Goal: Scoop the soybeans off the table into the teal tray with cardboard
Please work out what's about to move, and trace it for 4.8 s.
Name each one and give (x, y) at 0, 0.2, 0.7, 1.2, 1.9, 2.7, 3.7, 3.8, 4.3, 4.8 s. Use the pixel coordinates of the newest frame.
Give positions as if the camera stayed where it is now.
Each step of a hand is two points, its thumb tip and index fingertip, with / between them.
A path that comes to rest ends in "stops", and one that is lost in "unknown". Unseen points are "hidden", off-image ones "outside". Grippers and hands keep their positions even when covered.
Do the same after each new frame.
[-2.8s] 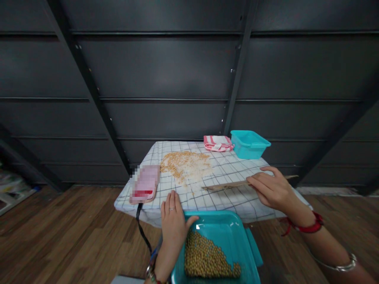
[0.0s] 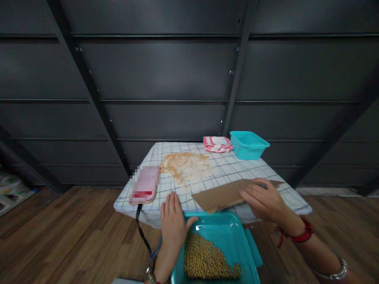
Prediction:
brown cardboard piece: (232, 194) (228, 183) (220, 164) (224, 172) (217, 168) (211, 155) (204, 158) (203, 158) (186, 158) (198, 162)
left hand: (197, 215)/(177, 193) (197, 216)/(177, 193) (197, 215)/(176, 193) (196, 215)/(175, 192) (196, 215)/(176, 192) (197, 213)/(177, 191) (195, 210)/(175, 189) (193, 211)/(175, 190) stops
right hand: (252, 196)/(238, 196) (245, 186)/(233, 187) (231, 161)/(223, 162) (237, 168)/(228, 170) (229, 166)/(221, 167) (220, 154)/(213, 153) (214, 156)/(205, 155) (211, 154)/(202, 154) (189, 153)/(186, 155) (209, 158)/(202, 161)

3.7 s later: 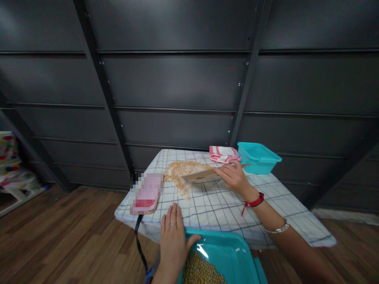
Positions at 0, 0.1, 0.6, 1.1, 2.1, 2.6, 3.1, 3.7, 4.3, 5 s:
brown cardboard piece: (211, 174) (210, 173) (192, 172) (205, 178) (210, 177) (210, 183) (217, 171) (219, 180) (220, 180) (222, 183)
right hand: (223, 173)/(213, 171) (220, 170)/(210, 169) (196, 167)/(192, 169) (217, 175)/(209, 178) (222, 174)/(214, 176) (211, 172)/(208, 174) (220, 166)/(216, 166) (230, 178)/(222, 179) (232, 181)/(223, 180) (233, 182)/(225, 181)

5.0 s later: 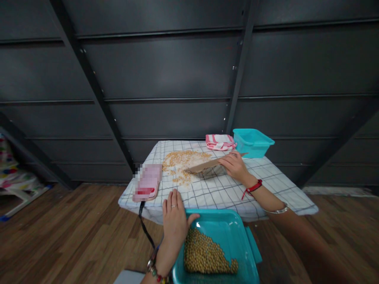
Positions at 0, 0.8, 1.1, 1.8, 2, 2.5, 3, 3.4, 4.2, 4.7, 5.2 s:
brown cardboard piece: (213, 164) (221, 165) (220, 166) (220, 164) (222, 165) (224, 165) (225, 165) (225, 164) (229, 165) stops
right hand: (224, 162)/(216, 163) (231, 160)/(223, 161) (231, 160)/(222, 162) (231, 160)/(223, 160) (232, 161)/(224, 160) (236, 161)/(226, 158) (237, 162)/(228, 159) (236, 162)/(228, 162) (240, 163)/(231, 163) (239, 163)/(230, 164) (242, 163)/(233, 164)

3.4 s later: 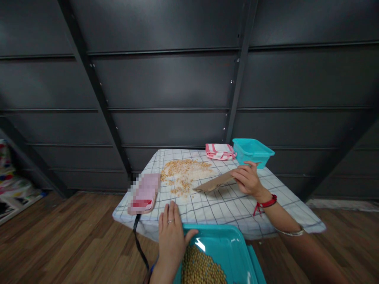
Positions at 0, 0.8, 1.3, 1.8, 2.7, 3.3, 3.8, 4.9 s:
brown cardboard piece: (224, 178) (228, 180) (226, 179) (229, 179) (233, 183) (235, 189) (237, 192) (241, 198)
right hand: (236, 176)/(227, 177) (239, 178)/(230, 178) (238, 178)/(229, 179) (242, 178)/(233, 179) (244, 181)/(236, 181) (248, 189)/(237, 188) (252, 192)/(241, 192) (258, 196)/(247, 198)

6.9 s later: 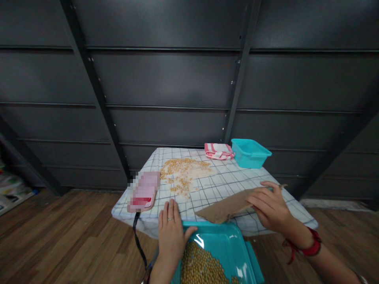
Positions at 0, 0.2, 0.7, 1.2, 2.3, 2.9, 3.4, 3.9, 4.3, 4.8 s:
brown cardboard piece: (238, 204) (243, 212) (239, 185) (230, 182) (224, 188) (222, 192) (227, 196) stops
right hand: (255, 201)/(245, 203) (264, 210)/(253, 212) (249, 184)/(241, 184) (236, 180)/(229, 179) (236, 186)/(226, 187) (236, 189)/(227, 190) (242, 195)/(232, 196) stops

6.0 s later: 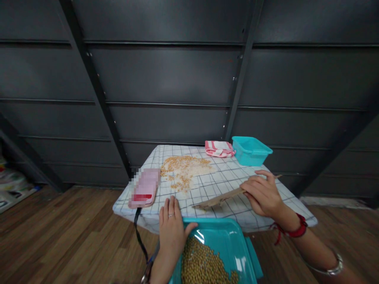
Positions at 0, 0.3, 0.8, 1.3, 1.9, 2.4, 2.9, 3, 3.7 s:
brown cardboard piece: (232, 194) (238, 199) (244, 199) (246, 193) (223, 189) (217, 186) (223, 195) (223, 194) (216, 174)
right hand: (248, 189)/(240, 190) (253, 194)/(246, 196) (259, 194)/(249, 196) (261, 189)/(254, 191) (236, 187)/(226, 187) (232, 183)/(223, 183) (237, 190)/(228, 190) (238, 189)/(228, 190) (222, 170)/(218, 170)

